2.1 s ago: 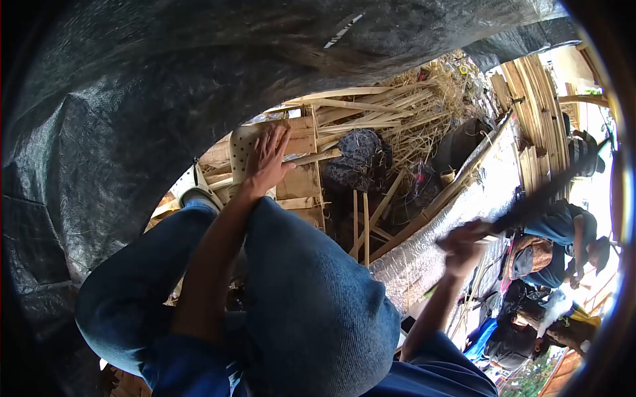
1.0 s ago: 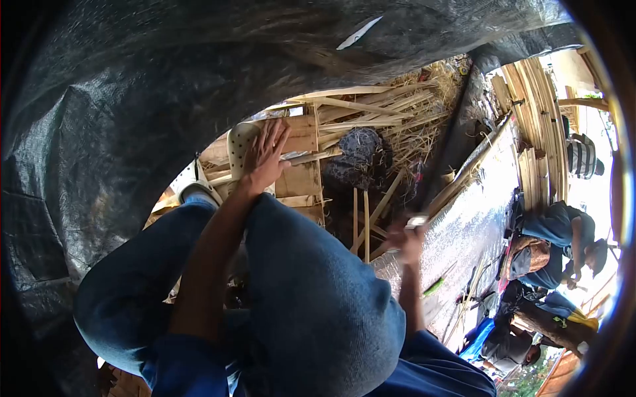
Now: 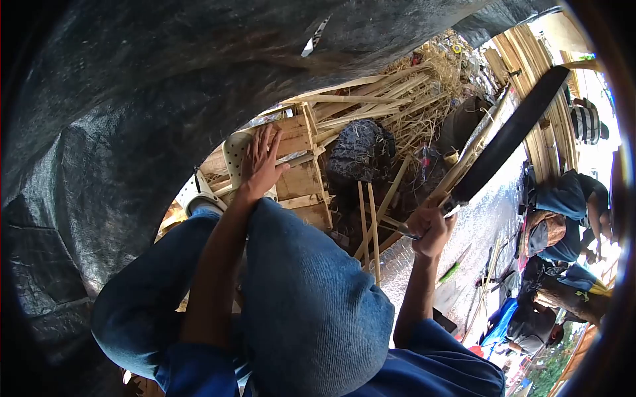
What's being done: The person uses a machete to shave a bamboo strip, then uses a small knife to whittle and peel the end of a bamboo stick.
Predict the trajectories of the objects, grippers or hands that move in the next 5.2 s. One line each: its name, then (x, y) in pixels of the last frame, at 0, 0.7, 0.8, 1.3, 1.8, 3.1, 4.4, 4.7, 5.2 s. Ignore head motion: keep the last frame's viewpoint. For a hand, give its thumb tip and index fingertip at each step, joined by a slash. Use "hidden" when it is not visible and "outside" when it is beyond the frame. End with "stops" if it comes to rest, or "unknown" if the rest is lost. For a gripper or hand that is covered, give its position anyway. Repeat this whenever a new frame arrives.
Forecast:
machete: (494, 156) (384, 153) (387, 160) (411, 179) (460, 236) (449, 355) stops
wide bamboo stick: (293, 162) (291, 164) (290, 167) (292, 161) (290, 159) (364, 356) (326, 339) (304, 354) (260, 350)
left hand: (287, 164)/(280, 128) (278, 154)/(276, 129) (273, 150)/(273, 135) (272, 175)/(269, 163) (280, 171)/(277, 160) (321, 329)/(303, 312) (320, 338)/(294, 324) (307, 368)/(278, 354) (269, 342)/(257, 325)
right hand: (427, 207)/(428, 206) (368, 233)/(371, 237) (372, 235)/(375, 241) (407, 249)/(411, 248) (446, 265)/(446, 267) (493, 356)/(537, 309) (373, 366)/(379, 344) (346, 358)/(338, 350) (341, 388)/(327, 363)

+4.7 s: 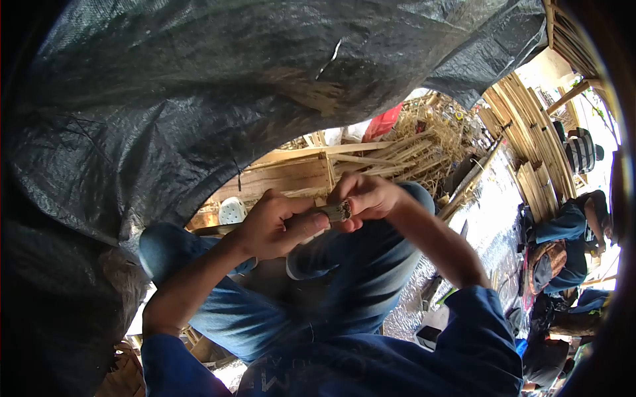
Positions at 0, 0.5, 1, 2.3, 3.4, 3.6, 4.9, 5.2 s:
wide bamboo stick: (323, 213) (304, 186) (309, 181) (299, 174) (332, 200) (320, 198) hidden (247, 196)
left hand: (323, 223)/(304, 230) (307, 193)/(297, 203) (316, 187)/(299, 203) (310, 183)/(303, 190) (325, 205)/(307, 226) (315, 199)/(296, 223) unknown
right hand: (347, 203)/(343, 220) (344, 178)/(338, 186) (351, 189)/(348, 173) (355, 159)/(345, 159) (374, 196)/(359, 193) (381, 171)/(356, 165) (450, 274)/(452, 266) (450, 281)/(454, 282)

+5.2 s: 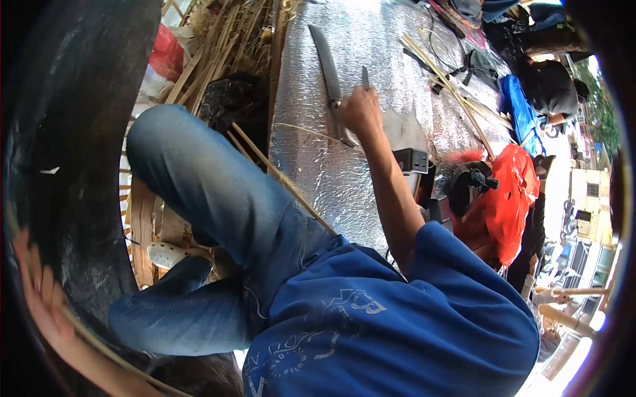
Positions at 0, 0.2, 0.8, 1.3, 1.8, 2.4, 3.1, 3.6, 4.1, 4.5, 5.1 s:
small green-handled knife: (366, 83) (366, 79) (283, 175) (351, 184) (426, 236) (416, 180) (329, 74) (265, 73) (230, 121) (208, 159) (185, 207)
wide bamboo stick: (84, 332) (73, 307) (135, 275) (120, 269) (125, 286) (134, 308) (127, 299) (129, 202) (211, 262) (211, 289) (123, 216)
long thin bamboo strip: (286, 181) (286, 181) (283, 179) (327, 190) (348, 209) (358, 133) (337, 79) stops
right hand: (344, 102)/(354, 96) (355, 94)/(372, 87) (280, 180)/(292, 173) (336, 202)/(344, 210) (394, 261)/(399, 270) (396, 195)/(391, 204) (305, 69)/(309, 76) (205, 101)/(206, 108) (198, 79)/(193, 58) (168, 123)/(157, 97) (159, 214)/(150, 205)

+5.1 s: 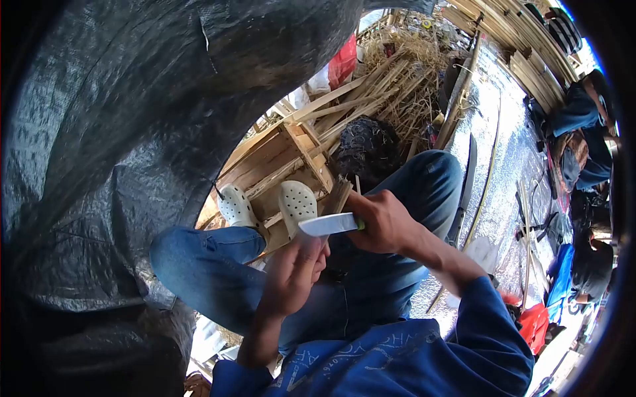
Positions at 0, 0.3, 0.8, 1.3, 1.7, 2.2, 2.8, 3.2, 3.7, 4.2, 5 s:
small green-handled knife: (341, 223) (332, 199) (334, 203) (368, 170) (368, 188) (349, 212) (373, 182) (372, 159) (363, 219) (396, 157) (378, 195)
wide bamboo stick: (331, 205) (323, 187) (335, 186) (337, 197) (351, 212) (353, 195) (334, 215) (350, 227) (343, 225) (342, 238) (334, 239)
left hand: (315, 237)/(325, 256) (313, 213)/(320, 237) (322, 207)/(331, 229) (332, 209)/(337, 231) (339, 225)/(346, 227) (336, 218)/(342, 239) (322, 228)/(327, 250) (334, 234)/(337, 258) (334, 232)/(335, 261) (330, 237)/(325, 269) (323, 243)/(330, 279)
right hand: (350, 225)/(350, 212) (336, 172)/(344, 177) (337, 182)/(345, 192) (362, 164)/(369, 176) (376, 193)/(371, 182) (366, 210)/(363, 197) (361, 172)/(367, 189) (359, 161)/(358, 173) (357, 207)/(360, 220) (377, 163)/(378, 183) (385, 210)/(380, 220)

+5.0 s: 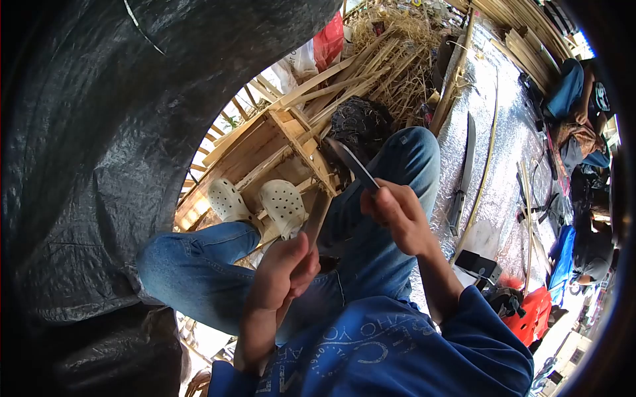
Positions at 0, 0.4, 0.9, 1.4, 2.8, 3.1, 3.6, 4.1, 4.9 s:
small green-handled knife: (362, 174) (337, 193) (350, 197) (349, 154) (346, 208) (357, 206) (356, 198) (351, 205) (456, 167)
wide bamboo stick: (312, 226) (316, 231) (310, 227) (311, 214) (315, 209) (318, 207) (327, 224) (332, 219) (322, 229)
left hand: (299, 231)/(311, 272) (300, 233)/(308, 273) (294, 226)/(307, 260) (308, 231)/(312, 246) (312, 219)/(312, 227) (315, 213)/(315, 232) (318, 220)/(325, 257) (321, 219)/(328, 251) (317, 233)/(331, 251)
right hand: (370, 191)/(366, 203) (335, 194)/(343, 193) (347, 200)/(359, 203) (352, 167)/(358, 171) (349, 219)/(367, 223) (363, 222)/(377, 222) (345, 212)/(359, 218) (336, 203)/(346, 212) (448, 175)/(450, 172)

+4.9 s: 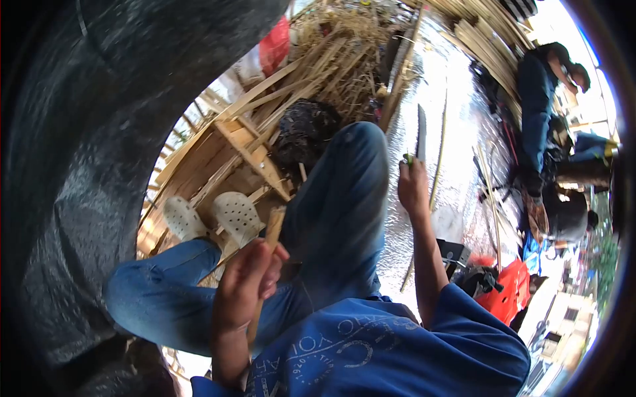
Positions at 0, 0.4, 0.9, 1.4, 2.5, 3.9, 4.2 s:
small green-handled knife: (407, 159) (417, 176) (413, 178) (286, 196) (308, 213) (409, 243) (407, 242)
wide bamboo stick: (270, 240) (293, 242) (290, 235) (300, 237) (290, 237) hidden (284, 244)
left hand: (265, 245)/(284, 260) (303, 251)/(287, 258) (285, 244)/(296, 264) (292, 244)/(297, 264) (285, 246)/(295, 269) unknown
right hand: (399, 167)/(402, 164) (406, 172)/(402, 176) (403, 177)/(400, 183) (298, 199)/(302, 194) (298, 213)/(301, 210) (416, 254)/(413, 244) (411, 251)/(409, 239)

